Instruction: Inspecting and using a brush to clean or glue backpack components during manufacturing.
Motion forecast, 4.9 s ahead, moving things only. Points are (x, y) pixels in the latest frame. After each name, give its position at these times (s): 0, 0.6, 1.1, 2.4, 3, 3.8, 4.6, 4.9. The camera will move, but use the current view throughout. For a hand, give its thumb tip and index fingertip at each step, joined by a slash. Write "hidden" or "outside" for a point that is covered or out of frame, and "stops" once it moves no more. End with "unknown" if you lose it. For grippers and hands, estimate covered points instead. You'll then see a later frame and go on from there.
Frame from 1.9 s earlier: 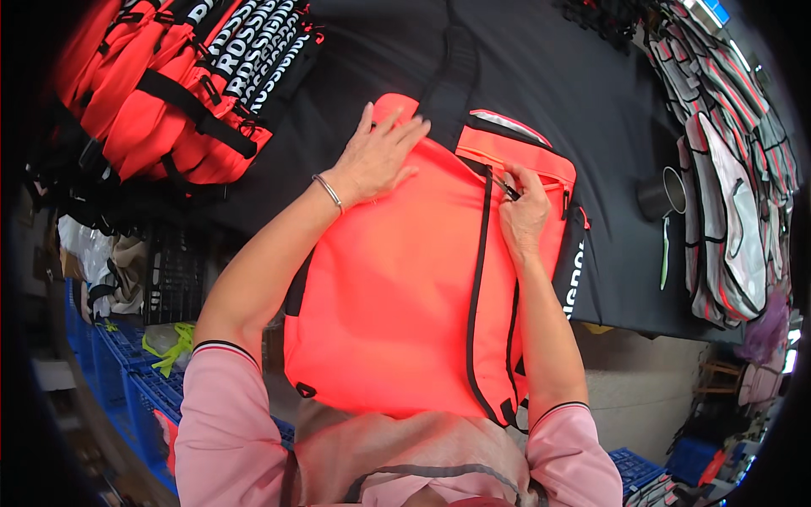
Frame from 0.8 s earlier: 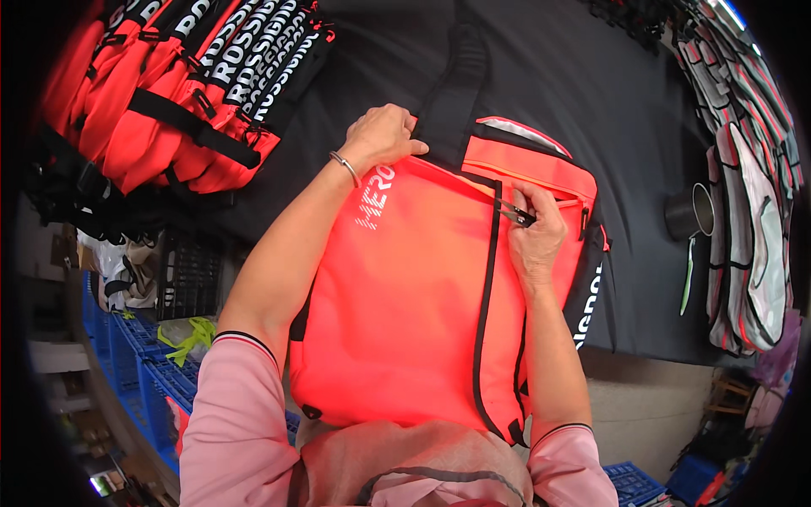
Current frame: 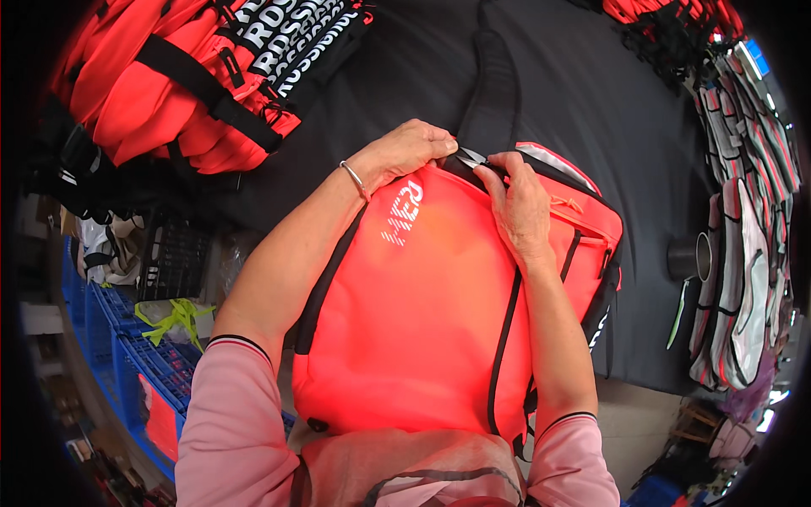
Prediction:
neon red backpack: (446, 294) (448, 293) (456, 299) (454, 306) (455, 326) (454, 320) (451, 335) (450, 338)
thread snips with orange cord: (482, 164) (486, 165) (557, 115) (492, 310) (486, 364) (474, 365) (561, 361) (490, 389)
left hand: (456, 147)/(448, 163) (457, 144)/(449, 161) (452, 126)/(455, 148) (470, 390)/(467, 372) (437, 355)/(446, 343) (433, 362)/(446, 352) (335, 380)/(344, 346) (351, 371)/(377, 386)
right hand: (479, 172)/(496, 164) (481, 168)/(498, 167) (526, 101)/(528, 101) (463, 314)/(455, 298) (487, 370)/(493, 362) (470, 367)/(483, 362) (545, 350)/(557, 338) (470, 380)/(474, 376)

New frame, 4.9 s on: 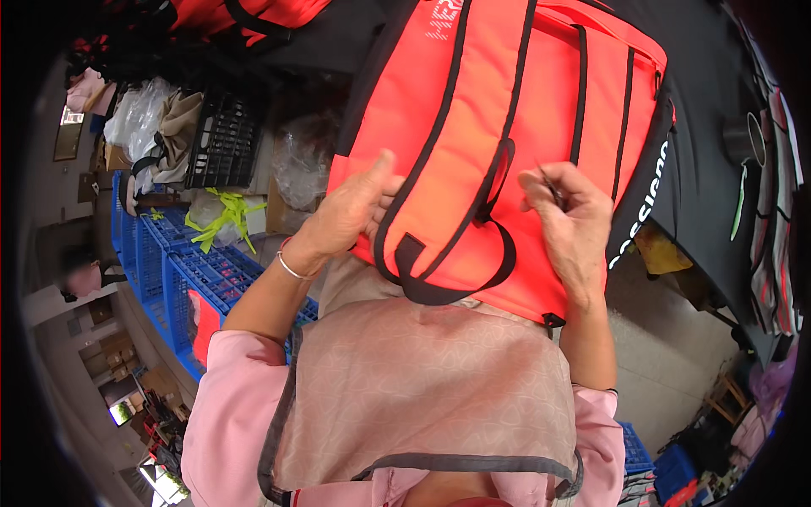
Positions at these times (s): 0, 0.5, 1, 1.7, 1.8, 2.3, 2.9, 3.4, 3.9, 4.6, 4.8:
thread snips with orange cord: (553, 190) (562, 142) (550, 125) (539, 208) (538, 208) (536, 209) (547, 199) (537, 210) (532, 206) (533, 200) (612, 201)
left hand: (395, 167)/(425, 201) (473, 183)/(474, 179) (485, 223)/(499, 207) (476, 209)/(484, 202) (476, 207)/(478, 206) (475, 208)/(481, 205) (474, 209)/(477, 206) (473, 208)/(474, 207) (479, 209)/(477, 208) (482, 210)/(477, 206) (481, 215)/(483, 212)
right hand: (529, 173)/(533, 173) (520, 145)/(533, 159) (522, 121)/(528, 138) (533, 220)/(554, 204) (531, 219)/(552, 204) (533, 220)/(553, 202) (547, 204)/(545, 196) (530, 222)/(550, 208) (527, 210)/(535, 202) (540, 207)/(535, 200) (626, 199)/(590, 184)

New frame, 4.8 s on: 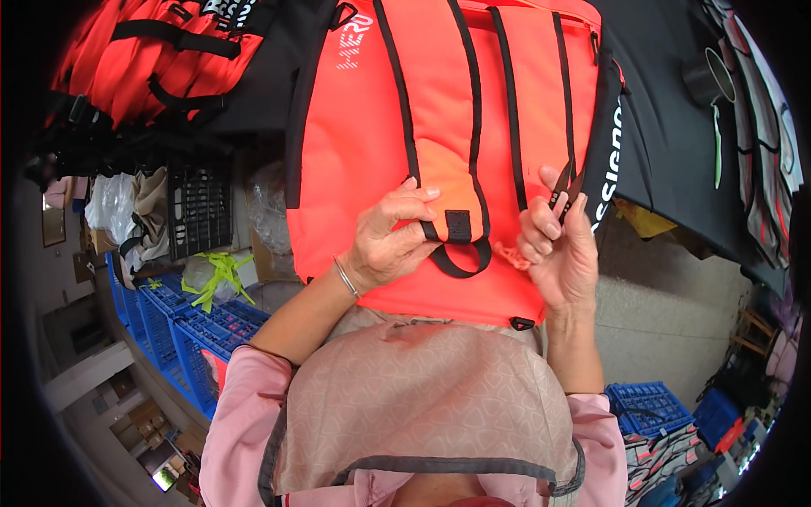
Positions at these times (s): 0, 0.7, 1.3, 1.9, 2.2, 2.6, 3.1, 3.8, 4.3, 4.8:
neon red backpack: (447, 155) (448, 157) (447, 157) (424, 159) (415, 159) (438, 139) (444, 125) (432, 121) (417, 123) (435, 114)
thread snips with orange cord: (565, 195) (489, 225) (502, 228) (510, 193) (634, 171) (627, 157) (620, 159) (604, 81) (439, 21) (508, 20)
left hand: (438, 237)/(436, 236) (437, 233)/(437, 232) (442, 209)/(439, 201) (410, 222)/(421, 168) (319, 228)/(338, 203) (335, 212)/(321, 186) (312, 149)/(290, 115) (461, 126)/(440, 71) (319, 106)/(319, 103) (389, 154)/(380, 153)
right hand: (580, 190)/(538, 182) (483, 233)/(502, 227) (468, 247)/(509, 184) (482, 200)/(486, 204) (631, 143)/(626, 145) (610, 141)/(626, 139) (601, 152)/(616, 142) (579, 76)/(587, 61) (414, 14)/(422, 31) (483, 1)/(472, 28)

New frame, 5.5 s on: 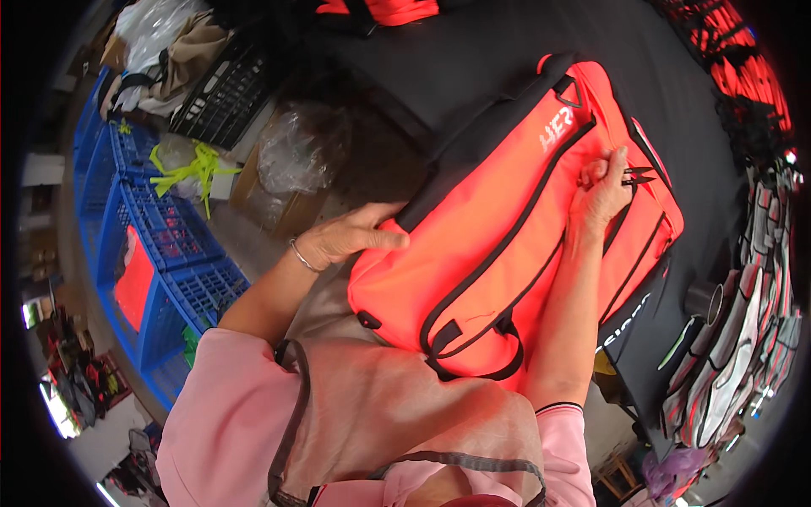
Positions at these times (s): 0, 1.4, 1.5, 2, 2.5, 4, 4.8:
neon red backpack: (526, 228) (528, 233) (530, 227) (528, 221) (523, 217) (567, 227) (543, 221)
thread snips with orange cord: (635, 176) (632, 173) (633, 175) (623, 170) (615, 166) (693, 282) (676, 299)
left hand: (412, 243)/(423, 208) (430, 255)/(416, 217) (430, 255)/(416, 217) (469, 116)/(466, 87) (454, 102)/(451, 95) (424, 73)/(434, 57) (469, 128)/(477, 118)
right hand: (626, 148)/(605, 156) (622, 146)/(603, 153) (624, 148)/(604, 155) (615, 145)/(596, 154) (607, 141)/(593, 150) (702, 270)/(700, 264) (668, 353)/(669, 355)

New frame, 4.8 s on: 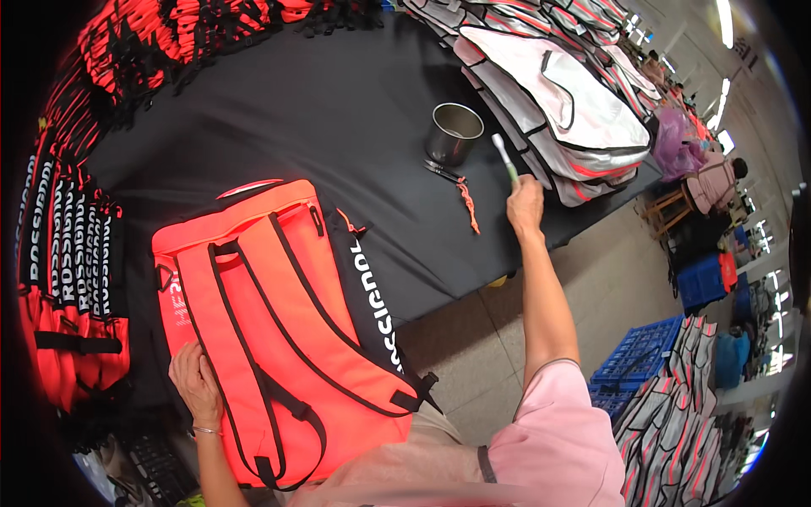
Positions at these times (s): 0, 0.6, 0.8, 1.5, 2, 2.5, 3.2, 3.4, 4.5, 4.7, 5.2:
neon red backpack: (279, 336) (293, 318) (294, 313) (304, 312) (309, 316) (293, 315) (219, 328) (229, 330) (211, 347) stops
green and white toothbrush: (508, 165) hidden hidden hidden hidden hidden (449, 136) (420, 159) (310, 253) (301, 247) (344, 268)
left hand: (200, 359)/(197, 347) (199, 352)/(195, 345) (197, 354)/(194, 346) (197, 346)/(191, 336) (191, 347)/(187, 335) (183, 420)/(178, 407) (94, 381)/(77, 333) (124, 308)/(112, 252) (292, 316)/(289, 286) stops
right hand: (515, 182)/(520, 179) (451, 117)/(450, 110) (453, 125)/(449, 116) (438, 123)/(438, 116) (435, 121)/(434, 114) (445, 114)/(445, 104) (468, 161)/(462, 153) (448, 183)/(437, 175) (339, 258)/(343, 255) (339, 254)/(341, 251) (373, 269)/(377, 267)

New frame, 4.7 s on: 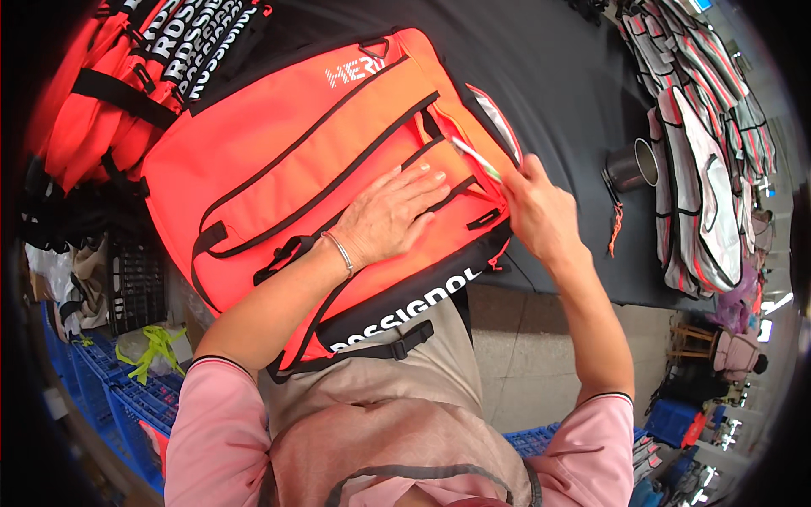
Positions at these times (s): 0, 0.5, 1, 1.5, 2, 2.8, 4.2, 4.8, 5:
neon red backpack: (332, 199) (333, 201) (336, 218) (332, 217) (317, 222) (326, 213) (330, 218) (336, 212) (322, 212)
green and white toothbrush: (483, 164) (508, 208) (462, 168) (455, 163) (438, 141) (475, 181) (418, 107) (569, 238) (616, 250)
left hand: (427, 217)/(444, 189) (423, 217)/(441, 191) (434, 227)/(449, 194) (366, 161)/(384, 134) (368, 162)/(386, 134) (370, 160)/(388, 133) (363, 157)/(383, 129) (357, 150)/(372, 126) (342, 141)/(347, 124)
right hand: (516, 195)/(519, 194) (537, 229)/(541, 229) (493, 194)/(494, 190) (485, 198)/(486, 191) (461, 166)/(461, 158) (513, 208)/(514, 207) (445, 133)/(445, 130) (593, 274)/(597, 272) (625, 279)/(626, 272)

